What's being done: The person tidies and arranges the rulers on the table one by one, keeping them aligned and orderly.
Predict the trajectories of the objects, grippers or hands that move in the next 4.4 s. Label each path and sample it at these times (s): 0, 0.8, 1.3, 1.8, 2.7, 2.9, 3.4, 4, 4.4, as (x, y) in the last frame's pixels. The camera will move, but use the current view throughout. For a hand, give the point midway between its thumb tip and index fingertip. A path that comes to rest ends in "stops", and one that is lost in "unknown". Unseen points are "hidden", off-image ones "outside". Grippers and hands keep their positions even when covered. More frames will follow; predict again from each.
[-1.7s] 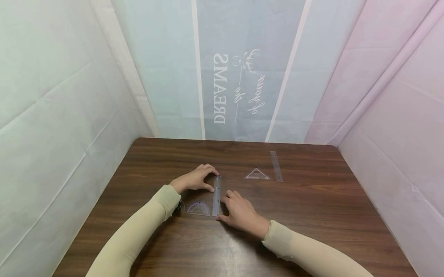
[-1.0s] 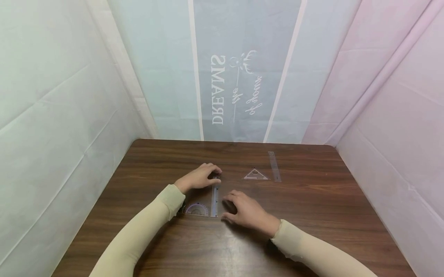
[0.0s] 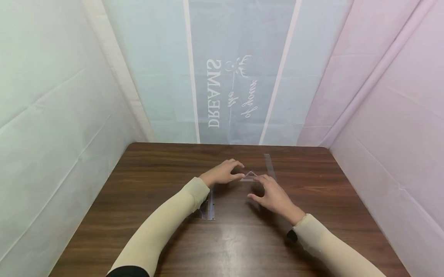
left hand: (247, 173) (263, 168) (267, 166) (268, 165) (267, 161) (268, 161) (267, 160) stops
right hand: (255, 189) (276, 181) (277, 180) (277, 181) stops

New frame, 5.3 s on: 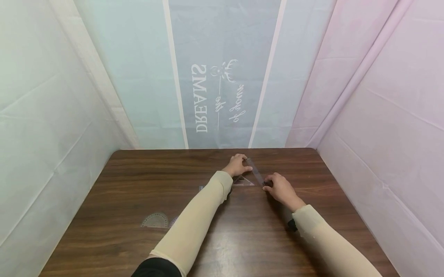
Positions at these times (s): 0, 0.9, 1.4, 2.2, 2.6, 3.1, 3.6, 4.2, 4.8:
clear straight ruler: (256, 172) (255, 171) (249, 171) (235, 182) (228, 188) (219, 197) (213, 207) stops
left hand: (253, 163) (251, 158) (247, 157) (235, 166) (228, 172) (219, 181) (215, 190) stops
right hand: (269, 188) (267, 185) (263, 187) (245, 199) (239, 205) (231, 214) (223, 223) (220, 226) (219, 226)

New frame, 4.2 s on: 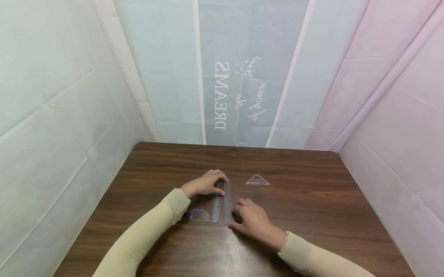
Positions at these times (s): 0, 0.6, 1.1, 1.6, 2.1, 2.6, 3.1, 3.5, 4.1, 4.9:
clear straight ruler: (228, 202) (227, 203) (226, 206) (225, 208) (225, 205) (227, 212) stops
left hand: (229, 189) (229, 190) (229, 189) (229, 190) (230, 188) (235, 185) (250, 180) (256, 181) (256, 184) unknown
right hand: (235, 222) (234, 222) (233, 222) (234, 223) (234, 222) (243, 213) (261, 191) (267, 184) stops

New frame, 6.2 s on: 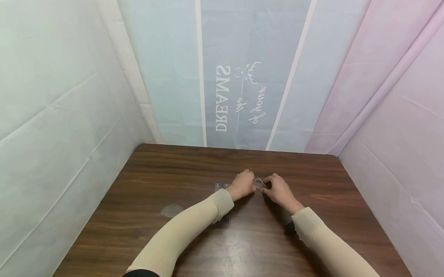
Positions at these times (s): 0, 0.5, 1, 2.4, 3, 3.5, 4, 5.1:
clear triangular set square: (258, 184) (259, 184) (255, 184) (248, 205) (247, 215) stops
left hand: (258, 186) (257, 185) (254, 185) (247, 207) (246, 217) stops
right hand: (267, 188) (268, 188) (264, 189) (259, 209) (258, 219) stops

